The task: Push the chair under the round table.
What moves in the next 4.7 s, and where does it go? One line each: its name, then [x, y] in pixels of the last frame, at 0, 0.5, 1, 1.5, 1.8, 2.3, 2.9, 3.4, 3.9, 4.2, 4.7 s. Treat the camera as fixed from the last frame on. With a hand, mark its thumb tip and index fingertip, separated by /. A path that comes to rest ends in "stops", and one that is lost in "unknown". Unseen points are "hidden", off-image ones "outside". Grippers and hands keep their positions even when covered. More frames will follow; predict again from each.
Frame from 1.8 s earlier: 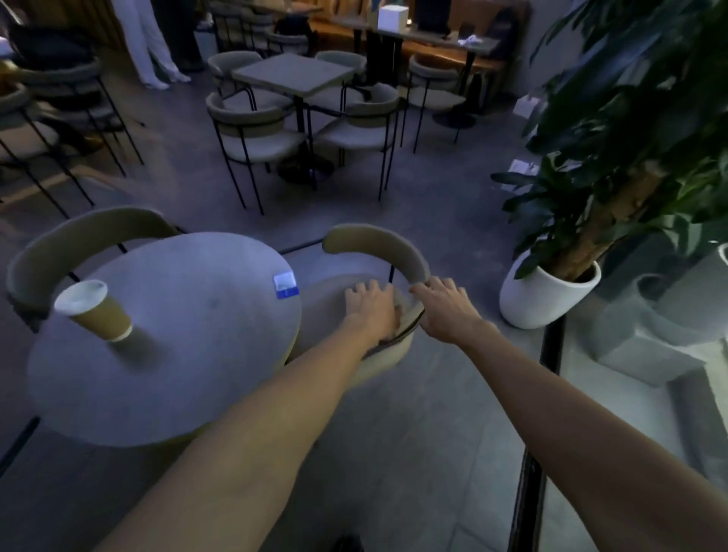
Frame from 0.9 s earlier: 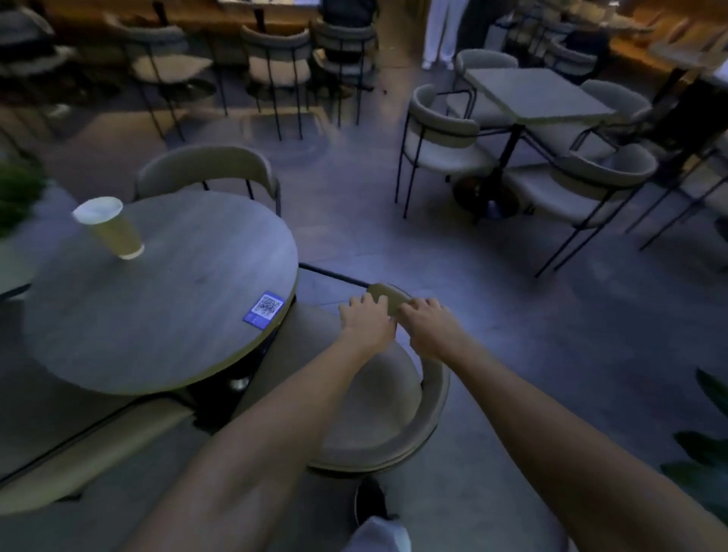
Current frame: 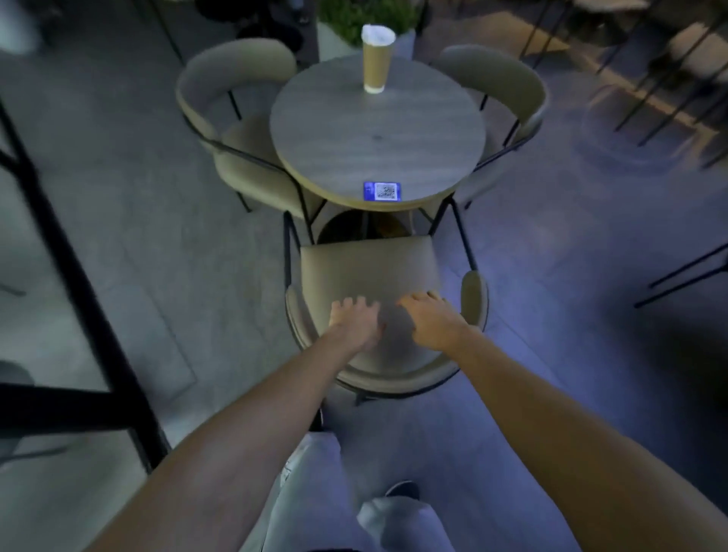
beige padded chair with black frame: [381, 298] [384, 312] [386, 315] [393, 317] [393, 312] [393, 309] [391, 311] [391, 311] [393, 305] stops
left hand: [380, 329]/[371, 312] [378, 396]/[368, 377] [366, 402]/[390, 378] [371, 403]/[393, 379] [374, 394]/[398, 371] [379, 392]/[397, 366] [375, 394]/[394, 370] [374, 393]/[391, 373] [428, 357]/[418, 346] [472, 308]/[462, 297] [594, 238]/[575, 229]
right hand: [418, 329]/[402, 302] [420, 397]/[408, 380] [416, 395]/[416, 386] [426, 396]/[415, 388] [430, 387]/[420, 381] [429, 384]/[418, 376] [426, 387]/[414, 379] [427, 386]/[416, 378] [438, 358]/[441, 345] [473, 312]/[472, 297] [602, 248]/[587, 230]

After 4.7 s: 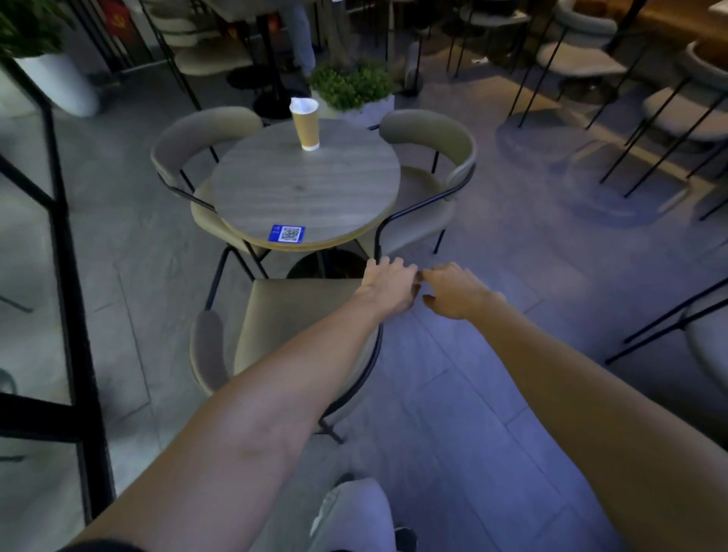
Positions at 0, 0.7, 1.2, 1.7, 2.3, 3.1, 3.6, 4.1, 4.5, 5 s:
beige padded chair with black frame: [424, 182] [424, 182] [424, 182] [424, 182] [424, 182] [416, 168] [420, 166] [423, 166] [423, 166] [427, 162]
left hand: [418, 282]/[411, 273] [493, 146]/[480, 148] [490, 112]/[476, 116] [457, 103]/[443, 109] [447, 109]/[441, 121] [474, 138]/[462, 142] [475, 137]/[467, 141] [478, 138]/[468, 140] [480, 135]/[468, 138] [483, 132]/[471, 135]
right hand: [428, 292]/[424, 275] [505, 154]/[493, 143] [508, 110]/[494, 109] [471, 97]/[457, 100] [451, 102]/[442, 109] [454, 122]/[450, 130] [457, 121]/[454, 128] [462, 122]/[456, 128] [464, 123]/[456, 128] [460, 114]/[455, 119]

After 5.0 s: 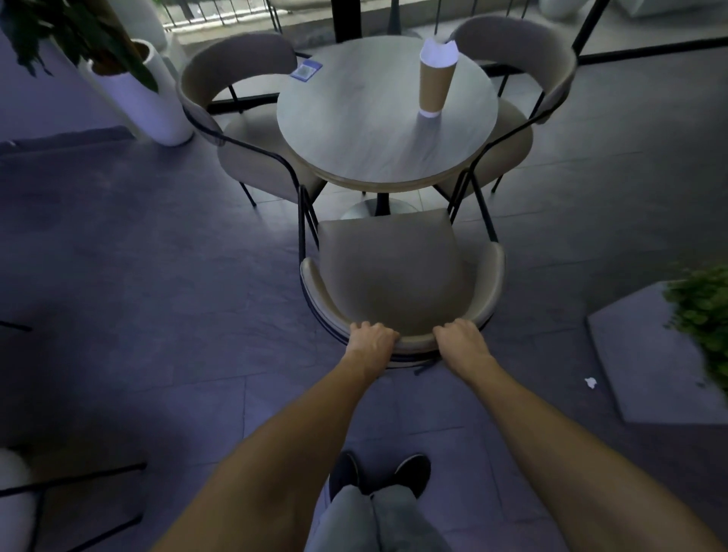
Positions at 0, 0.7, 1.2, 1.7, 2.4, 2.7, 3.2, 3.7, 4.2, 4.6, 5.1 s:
beige padded chair with black frame: [396, 279] [394, 282] [395, 282] [395, 282] [459, 226] stops
left hand: [374, 346]/[391, 338] [376, 355]/[388, 347] [372, 353]/[390, 346] [373, 351]/[392, 344] [405, 331]/[406, 321] [485, 251]/[475, 247] [567, 128]/[554, 124] [569, 28]/[555, 29] outside/[539, 2] [520, 3]/[505, 13] [528, 6]/[521, 18]
right hand: [447, 342]/[446, 337] [446, 336]/[440, 339] [448, 336]/[442, 337] [448, 338]/[443, 339] [453, 330]/[448, 319] [510, 246]/[502, 236] [577, 136]/[565, 122] [595, 18]/[580, 17] outside outside [524, 5]/[514, 20]

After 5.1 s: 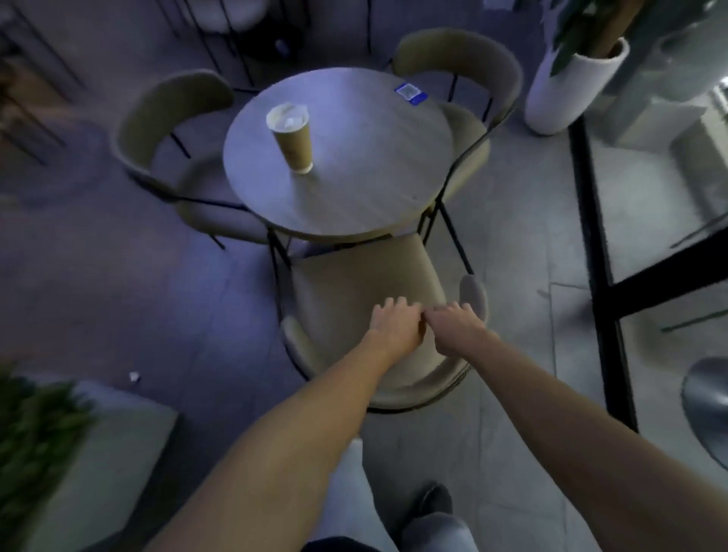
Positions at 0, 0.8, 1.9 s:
beige padded chair with black frame: [373, 319] [383, 317] [397, 331]
left hand: [421, 321]/[415, 317] [391, 417]/[402, 391] [409, 424]/[417, 409]
right hand: [442, 331]/[429, 318] [444, 380]/[435, 377] [458, 399]/[453, 397]

